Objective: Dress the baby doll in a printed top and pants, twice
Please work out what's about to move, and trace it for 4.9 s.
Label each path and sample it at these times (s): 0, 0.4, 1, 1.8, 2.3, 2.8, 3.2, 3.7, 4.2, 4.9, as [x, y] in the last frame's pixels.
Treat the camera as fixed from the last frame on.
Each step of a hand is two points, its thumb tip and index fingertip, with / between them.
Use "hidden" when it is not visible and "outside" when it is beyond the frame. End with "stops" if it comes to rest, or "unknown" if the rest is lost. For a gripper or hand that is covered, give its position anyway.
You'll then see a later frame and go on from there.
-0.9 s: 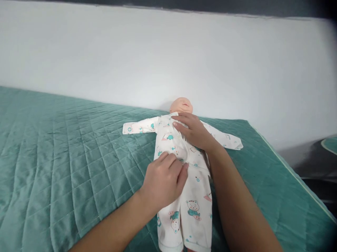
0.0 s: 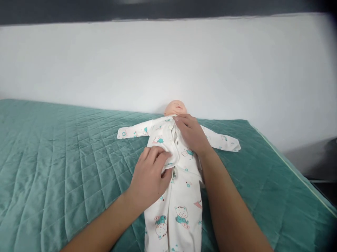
left hand: [168, 164]/[173, 157] [169, 169]/[174, 169] [168, 164]/[171, 165] [175, 173]/[180, 176] [174, 170]/[179, 172] [153, 144]/[152, 151] [177, 115]/[176, 118] [174, 114]/[172, 117] stops
right hand: [176, 118]/[170, 122] [178, 119]/[172, 120] [178, 126]/[176, 116] [169, 125]/[176, 129] [178, 119]/[181, 124] [178, 120]/[183, 120] [180, 119]/[184, 122] [182, 117]/[181, 120] [179, 120]/[181, 121] [181, 117]/[178, 117]

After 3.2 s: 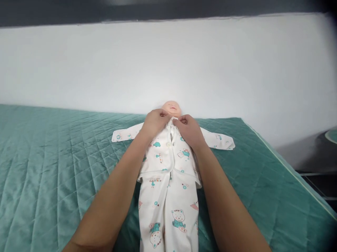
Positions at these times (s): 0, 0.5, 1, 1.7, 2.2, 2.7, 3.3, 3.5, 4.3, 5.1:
left hand: [171, 116]/[170, 118] [168, 115]/[166, 118] [168, 116]/[168, 118] [168, 116]/[168, 118] [168, 117]/[169, 118] [169, 118]/[168, 118] [171, 117]/[169, 119] [170, 120]/[167, 119] [168, 122]/[167, 122] [166, 125]/[168, 120]
right hand: [174, 120]/[178, 123] [175, 117]/[175, 120] [173, 120]/[175, 121] [175, 118]/[172, 117] [174, 119]/[170, 116] [172, 121]/[170, 118] [172, 123]/[171, 120] [172, 123]/[171, 120] [175, 123]/[172, 121] [176, 123]/[173, 124]

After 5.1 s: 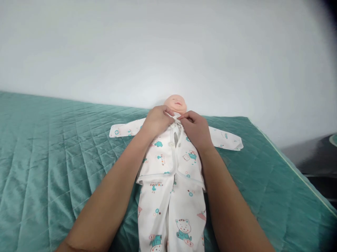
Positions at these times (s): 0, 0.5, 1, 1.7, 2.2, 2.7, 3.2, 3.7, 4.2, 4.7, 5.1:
left hand: [171, 122]/[174, 117] [175, 116]/[174, 119] [173, 116]/[174, 119] [175, 115]/[175, 118] [173, 118]/[173, 118] [172, 119]/[172, 119] [172, 120]/[169, 120] [174, 115]/[177, 115] [170, 115]/[178, 114] stops

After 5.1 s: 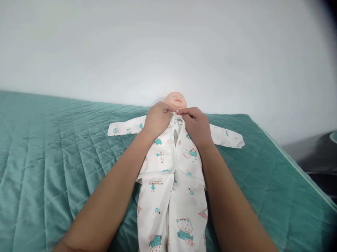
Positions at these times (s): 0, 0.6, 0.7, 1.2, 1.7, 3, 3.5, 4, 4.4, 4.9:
left hand: [169, 112]/[176, 112] [169, 112]/[175, 112] [169, 112]/[174, 112] [169, 112]/[173, 113] [166, 122]/[173, 121] [176, 124]/[176, 126] [175, 127]/[174, 124] [179, 122]/[178, 126] [175, 125]/[178, 122] [174, 129]/[177, 123]
right hand: [186, 115]/[177, 114] [187, 116]/[177, 114] [187, 116]/[178, 114] [186, 116]/[178, 114] [176, 130]/[173, 117] [178, 140]/[177, 124] [180, 139]/[177, 127] stops

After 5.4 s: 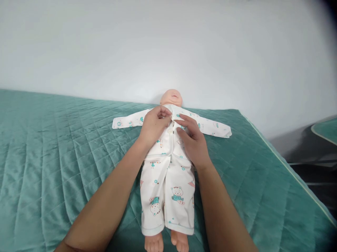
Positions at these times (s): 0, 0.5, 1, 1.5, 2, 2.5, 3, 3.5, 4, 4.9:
left hand: [171, 117]/[172, 115] [172, 116]/[169, 113] [171, 118]/[170, 113] [171, 117]/[171, 113] [169, 118]/[171, 117] [168, 119]/[173, 117] [171, 119]/[174, 117] [170, 118]/[174, 116] [170, 119]/[172, 117] [167, 120]/[169, 122]
right hand: [178, 129]/[175, 122] [177, 129]/[174, 122] [176, 130]/[172, 123] [177, 130]/[173, 123] [178, 129]/[176, 120] [176, 130]/[175, 121] [176, 130]/[175, 120] [174, 130]/[172, 120] [175, 129]/[172, 122] [184, 126]/[180, 127]

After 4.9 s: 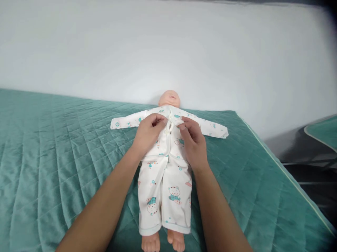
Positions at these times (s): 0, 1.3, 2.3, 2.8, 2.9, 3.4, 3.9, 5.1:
left hand: [165, 122]/[167, 123] [164, 130]/[162, 130] [165, 131]/[162, 131] [166, 131]/[164, 132] [167, 132]/[164, 132] [166, 132]/[163, 133] [171, 133]/[169, 134] [169, 137]/[169, 136]
right hand: [182, 127]/[178, 128] [168, 139]/[170, 136] [172, 137]/[172, 134] [171, 135]/[173, 134] [171, 134]/[173, 134] [173, 135]/[174, 137] [177, 130]/[179, 134] [177, 132]/[179, 133]

